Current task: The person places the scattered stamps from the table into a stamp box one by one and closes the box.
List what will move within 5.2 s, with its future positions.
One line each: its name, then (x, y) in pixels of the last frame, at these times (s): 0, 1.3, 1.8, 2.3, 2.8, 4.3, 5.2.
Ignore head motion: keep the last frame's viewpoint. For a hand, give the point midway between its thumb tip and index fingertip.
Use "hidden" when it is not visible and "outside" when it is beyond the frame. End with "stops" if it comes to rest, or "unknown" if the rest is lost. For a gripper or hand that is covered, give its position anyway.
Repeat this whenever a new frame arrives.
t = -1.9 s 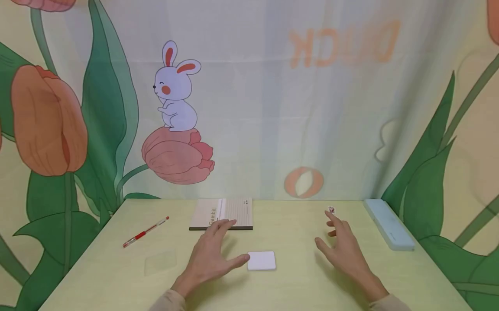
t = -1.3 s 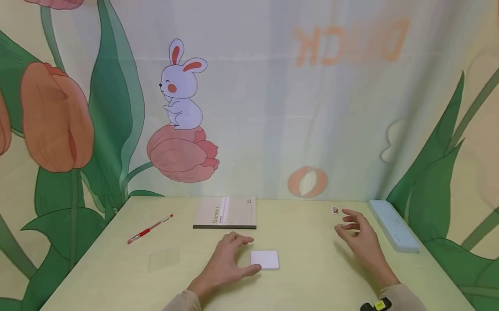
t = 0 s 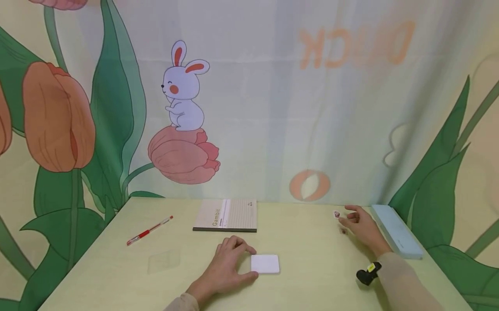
white stamp with red picture: (337, 214) (339, 217) (338, 220) (333, 209) (326, 209) (277, 246) (260, 261)
right hand: (335, 208) (331, 211) (331, 213) (329, 202) (323, 202) (277, 235) (261, 249)

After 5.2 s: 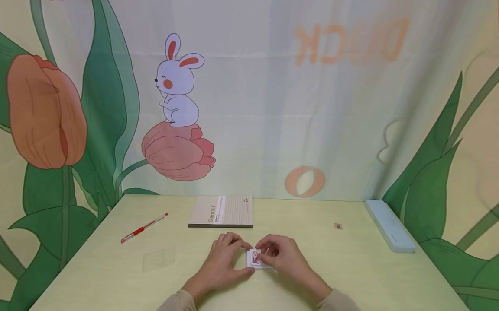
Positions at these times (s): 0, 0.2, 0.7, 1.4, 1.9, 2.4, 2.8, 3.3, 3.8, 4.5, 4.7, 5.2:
right hand: (257, 245) (258, 246) (257, 247) (254, 250) (264, 233) (315, 200) (334, 202) (332, 214) (330, 219) stops

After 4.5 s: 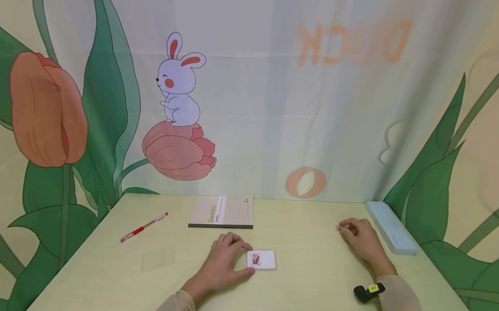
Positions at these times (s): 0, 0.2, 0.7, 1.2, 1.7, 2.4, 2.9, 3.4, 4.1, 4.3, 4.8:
small tan stamp: (339, 227) (340, 227) (339, 226) (329, 225) (303, 230) (275, 251) (270, 257) stops
right hand: (332, 222) (332, 222) (334, 220) (325, 217) (301, 222) (274, 241) (269, 247) (268, 248) (271, 242) (271, 245) (270, 252)

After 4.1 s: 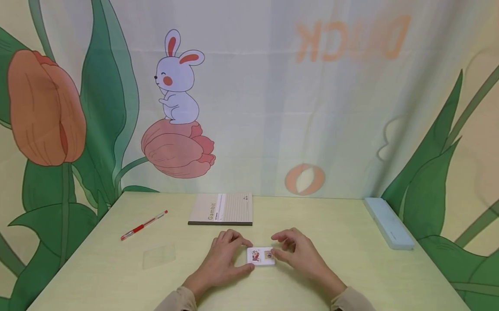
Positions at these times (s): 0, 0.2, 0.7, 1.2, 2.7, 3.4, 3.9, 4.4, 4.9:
clear plastic box lid: (159, 256) (159, 256) (159, 256) (159, 256) (160, 258) (167, 255) (199, 245) (242, 245) (259, 251)
left hand: (253, 248) (253, 248) (253, 248) (244, 238) (167, 251) (175, 247) (202, 238) (241, 238) (258, 244)
right hand: (270, 238) (270, 242) (270, 249) stops

